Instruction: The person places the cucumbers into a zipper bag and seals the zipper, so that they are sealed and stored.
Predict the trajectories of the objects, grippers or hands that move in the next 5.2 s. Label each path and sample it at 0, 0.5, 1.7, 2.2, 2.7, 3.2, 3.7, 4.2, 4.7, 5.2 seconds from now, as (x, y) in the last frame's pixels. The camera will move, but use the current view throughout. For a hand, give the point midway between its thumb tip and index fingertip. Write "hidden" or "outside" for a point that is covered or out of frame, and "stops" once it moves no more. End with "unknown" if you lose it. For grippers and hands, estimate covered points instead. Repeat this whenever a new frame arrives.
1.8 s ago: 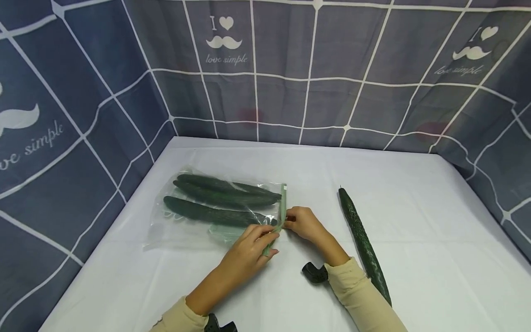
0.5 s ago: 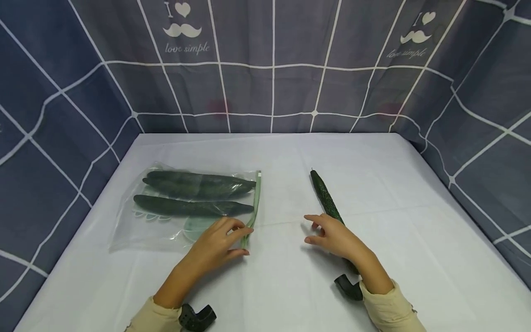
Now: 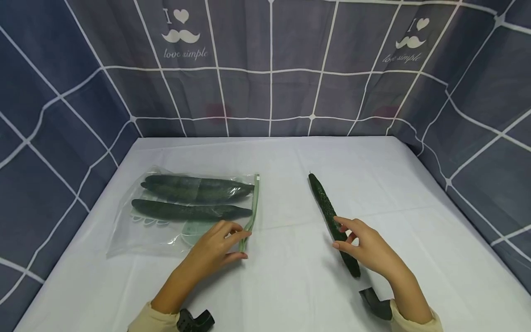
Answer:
dark green cucumber: (333, 223) (333, 223) (335, 212) (332, 217) (291, 229) (256, 224) (202, 226) (198, 226) (207, 220) (206, 219)
right hand: (333, 232) (344, 241) (358, 246) (363, 245) (338, 250) (296, 235) (256, 235) (247, 238) (262, 237) (272, 236)

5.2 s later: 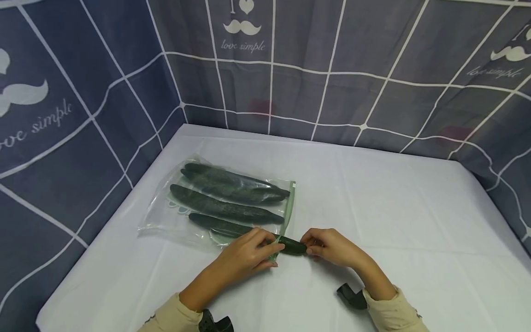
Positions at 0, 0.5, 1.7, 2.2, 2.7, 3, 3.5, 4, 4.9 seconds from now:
dark green cucumber: (243, 232) (234, 230) (232, 238) stops
clear zipper bag with green seal: (220, 206) (220, 206) (221, 206) (224, 211) (224, 218) stops
left hand: (279, 259) (279, 259) (283, 259) (293, 271) (292, 166) (297, 162) (291, 177) stops
right hand: (303, 252) (295, 249) (290, 236) (306, 187) (295, 176) (294, 178) (294, 182) (293, 192) (291, 212)

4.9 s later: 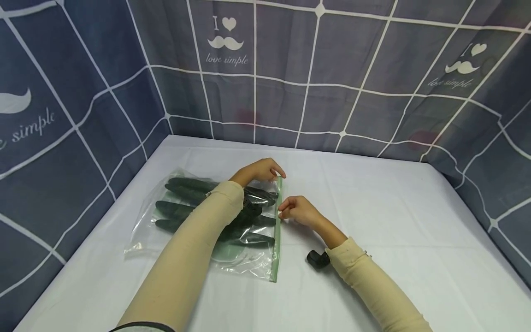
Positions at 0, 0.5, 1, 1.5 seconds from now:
right hand: (278, 215) (278, 221) (278, 231) (278, 242)

